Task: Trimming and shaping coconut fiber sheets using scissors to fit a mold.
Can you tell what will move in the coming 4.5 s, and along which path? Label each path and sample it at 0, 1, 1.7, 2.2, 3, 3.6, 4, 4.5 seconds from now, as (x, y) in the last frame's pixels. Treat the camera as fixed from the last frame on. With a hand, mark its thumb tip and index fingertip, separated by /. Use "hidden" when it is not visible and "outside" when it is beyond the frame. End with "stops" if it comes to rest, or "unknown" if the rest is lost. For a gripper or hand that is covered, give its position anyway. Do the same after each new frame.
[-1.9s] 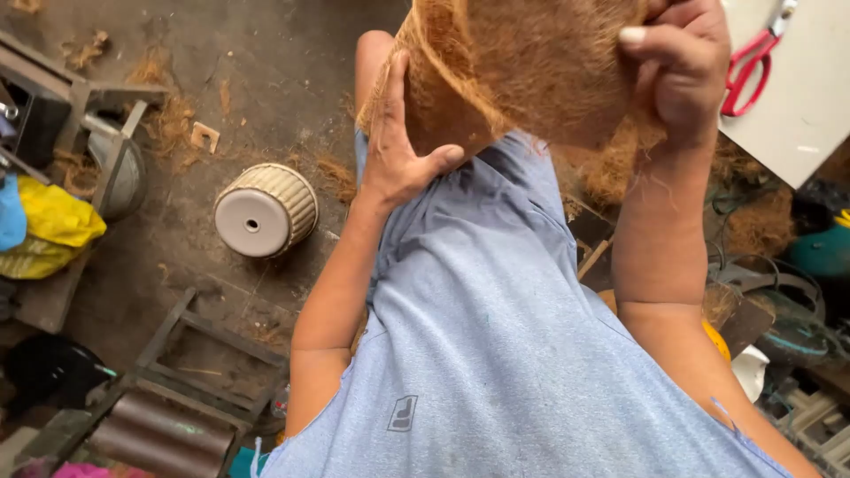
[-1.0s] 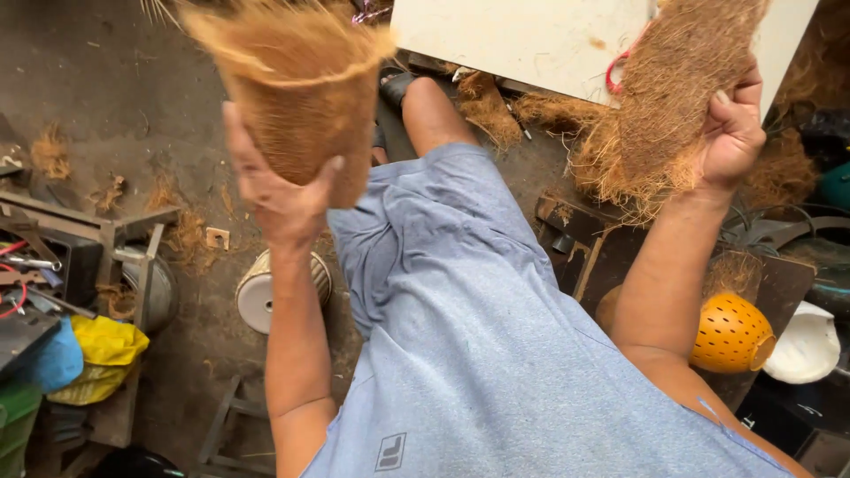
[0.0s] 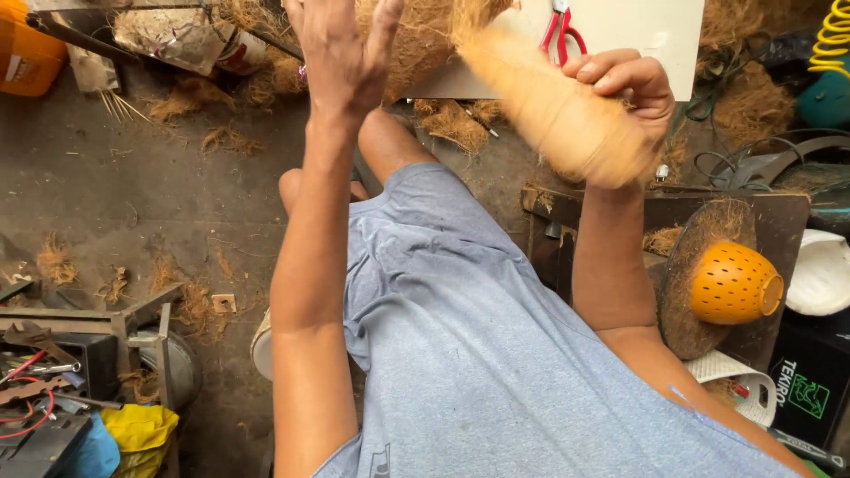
flat coconut fiber sheet: (558, 106) (351, 128) (296, 155) (288, 187) (457, 108) (542, 82) (571, 83) (573, 85)
red-handled scissors: (562, 16) (562, 16) (565, 21) (496, 139) (525, 187) (597, 154) (621, 150) (615, 151)
right hand: (580, 89)/(597, 90) (563, 61)/(571, 37) (572, 54)/(581, 41) (524, 175)/(520, 141) (533, 223)/(527, 180) (584, 197)/(574, 172) (597, 193)/(591, 167) (585, 194)/(585, 170)

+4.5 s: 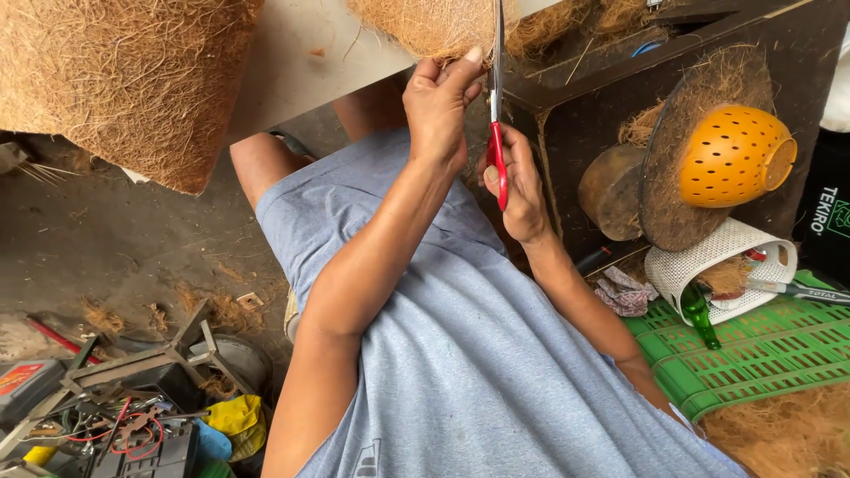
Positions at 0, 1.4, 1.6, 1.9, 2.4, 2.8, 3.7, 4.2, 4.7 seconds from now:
flat coconut fiber sheet: (432, 20) (417, 82) (435, 101) (431, 96) (400, 90) stops
red-handled scissors: (497, 122) (553, 57) (529, 61) (516, 67) (491, 120) (482, 118) stops
right hand: (489, 173)/(489, 128) (520, 73)/(556, 3) (495, 75)/(524, 8) (488, 71)/(519, 21) (485, 171)/(489, 125) (482, 169)/(481, 122) stops

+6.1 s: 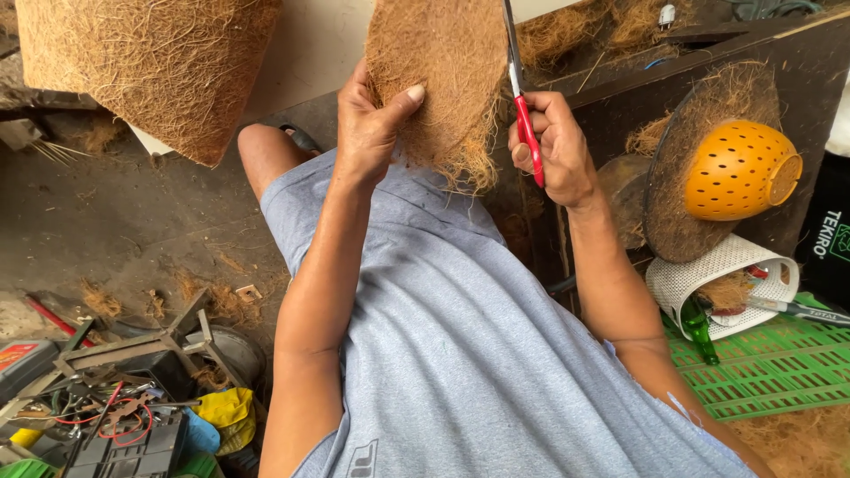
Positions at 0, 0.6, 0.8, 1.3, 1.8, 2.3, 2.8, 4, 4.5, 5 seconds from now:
flat coconut fiber sheet: (438, 74) (447, 76) (447, 72) (449, 68) (445, 70) (428, 52) (426, 32) (473, 26) stops
red-handled scissors: (519, 98) (526, 90) (525, 81) (525, 64) (525, 52) (523, 7) (565, 14) (524, 112) stops
left hand: (422, 88)/(403, 49) (429, 97)/(412, 54) (430, 94)/(411, 49) (428, 93)/(412, 48) (423, 98)/(414, 58) (408, 73)/(393, 35) (402, 48)/(383, 27) outside outside outside
right hand: (513, 148)/(516, 105) (519, 138)/(521, 100) (515, 137)/(523, 96) (513, 121)/(523, 78) (516, 108)/(524, 68) (509, 42)/(520, 15) (547, 23)/outside (516, 158)/(518, 120) stops

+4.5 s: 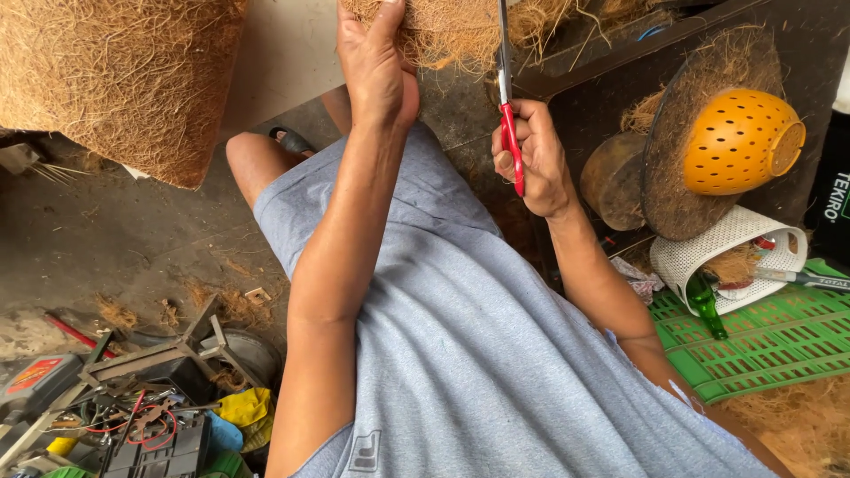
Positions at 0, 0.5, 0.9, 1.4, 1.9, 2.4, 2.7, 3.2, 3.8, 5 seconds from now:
flat coconut fiber sheet: (449, 24) (451, 24) (452, 25) (449, 28) (447, 27) (443, 25) (435, 22) (418, 4) (410, 2) outside
red-handled scissors: (506, 105) (510, 106) (509, 107) (507, 103) (503, 101) (508, 93) (505, 88) (498, 69) (497, 44) outside
right hand: (500, 155)/(501, 112) (502, 157)/(503, 114) (502, 157)/(503, 115) (499, 157)/(501, 113) (494, 154)/(501, 112) (495, 142)/(504, 107) (492, 140)/(502, 100) (486, 122)/(496, 87) (489, 99)/(496, 67) outside

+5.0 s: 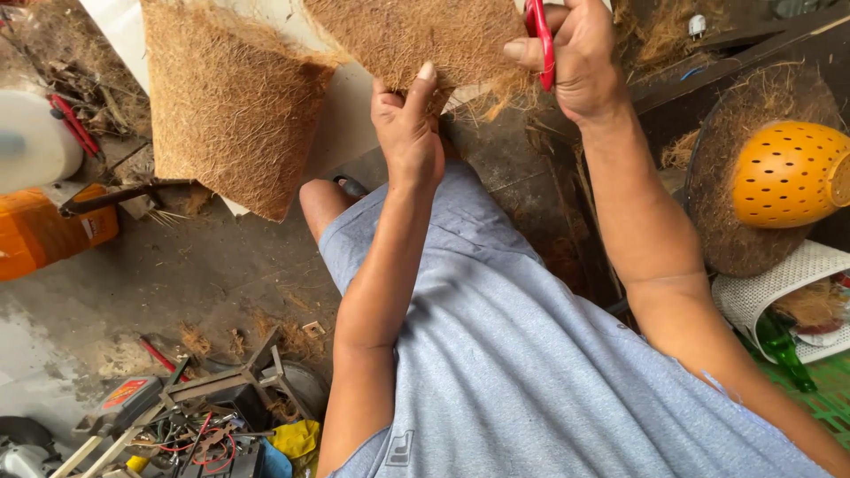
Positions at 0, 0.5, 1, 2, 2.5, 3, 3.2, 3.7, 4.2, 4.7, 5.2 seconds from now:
flat coconut fiber sheet: (425, 35) (425, 35) (424, 36) (424, 38) (426, 39) (423, 42) (422, 43) (425, 46) (426, 46) (429, 46) (414, 52)
red-handled scissors: (539, 29) (594, 1) outside (498, 134) (500, 120) (498, 119) (498, 120) (500, 116) (503, 110) (501, 103) (502, 91)
left hand: (427, 70)/(407, 66) (434, 40)/outside (406, 35)/(393, 19) (409, 37)/(400, 28) (411, 38)/(401, 24) (407, 37)/(400, 23) (406, 38)/(401, 29) (413, 45)/(403, 69) (418, 48)/(404, 60) (424, 57)/(403, 82) (409, 62)/(397, 51)

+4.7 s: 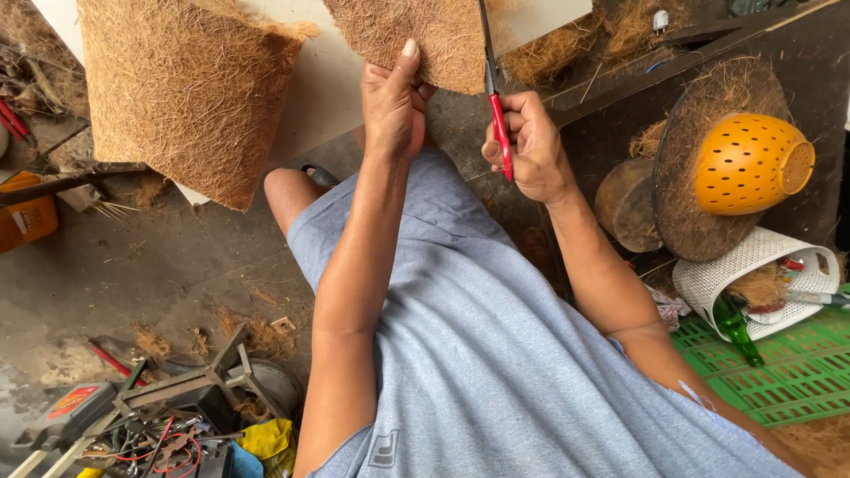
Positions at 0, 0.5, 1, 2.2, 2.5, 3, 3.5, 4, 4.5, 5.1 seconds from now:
flat coconut fiber sheet: (418, 33) (402, 39) (408, 37) (403, 42) (408, 49) (416, 58) (425, 57) (429, 56) (430, 58) (436, 58)
red-handled scissors: (494, 96) (496, 83) (481, 79) (499, 91) (496, 88) (494, 81) (502, 76) (506, 72) (509, 72) (513, 68)
left hand: (414, 44)/(390, 70) (396, 49)/(383, 37) (405, 56)/(387, 61) (390, 62)/(377, 44) (391, 67)/(379, 51) (395, 73)/(385, 58) (404, 79)/(396, 69) (406, 86)/(392, 89) (407, 90)/(395, 90) (408, 95)/(392, 97)
right hand: (483, 144)/(493, 110) (487, 127)/(494, 99) (478, 127)/(476, 94) (495, 139)/(498, 102) (491, 134)/(494, 97) (487, 128)/(494, 92) (494, 122)/(500, 89) (497, 126)/(506, 87) (502, 127)/(510, 88) (506, 126)/(513, 86)

